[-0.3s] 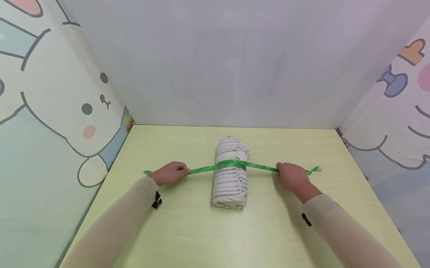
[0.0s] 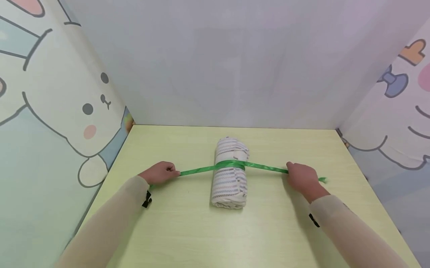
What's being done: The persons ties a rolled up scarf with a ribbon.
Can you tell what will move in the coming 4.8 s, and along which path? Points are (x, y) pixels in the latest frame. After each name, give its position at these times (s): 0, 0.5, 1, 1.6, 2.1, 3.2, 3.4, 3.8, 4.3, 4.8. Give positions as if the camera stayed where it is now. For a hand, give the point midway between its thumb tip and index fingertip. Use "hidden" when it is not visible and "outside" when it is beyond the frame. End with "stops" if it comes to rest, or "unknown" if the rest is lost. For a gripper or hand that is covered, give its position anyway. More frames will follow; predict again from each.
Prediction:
left hand: (174, 177) (160, 173) (157, 176) (161, 169) (192, 170) (204, 177) (203, 176) (205, 171) (205, 162) (202, 158)
right hand: (293, 176) (312, 175) (307, 177) (298, 172) (266, 172) (244, 176) (245, 174) (249, 169) (252, 163) (256, 161)

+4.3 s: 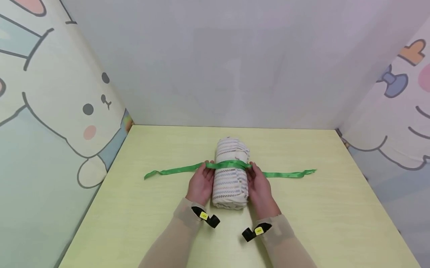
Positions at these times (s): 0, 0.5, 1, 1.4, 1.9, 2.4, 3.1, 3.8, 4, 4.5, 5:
green satin ribbon: (230, 164) (231, 164) (231, 163) (231, 164) (233, 166) (233, 164) (228, 157) (229, 156) (229, 155) stops
left hand: (206, 163) (203, 159) (201, 154) (205, 151) (219, 150) (230, 151) (230, 151) (232, 152) (231, 149) (231, 156) (230, 156)
right hand: (253, 163) (257, 162) (261, 157) (260, 155) (249, 153) (239, 152) (226, 155) (231, 148) (232, 148) (228, 153) (235, 160)

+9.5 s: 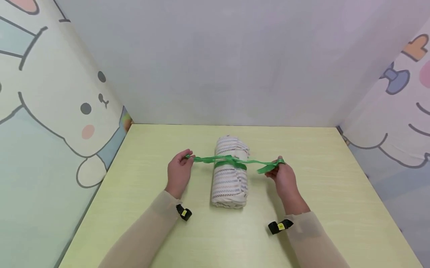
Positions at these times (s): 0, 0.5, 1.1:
left hand: (191, 154) (184, 168) (216, 158)
right hand: (277, 161) (286, 161) (244, 156)

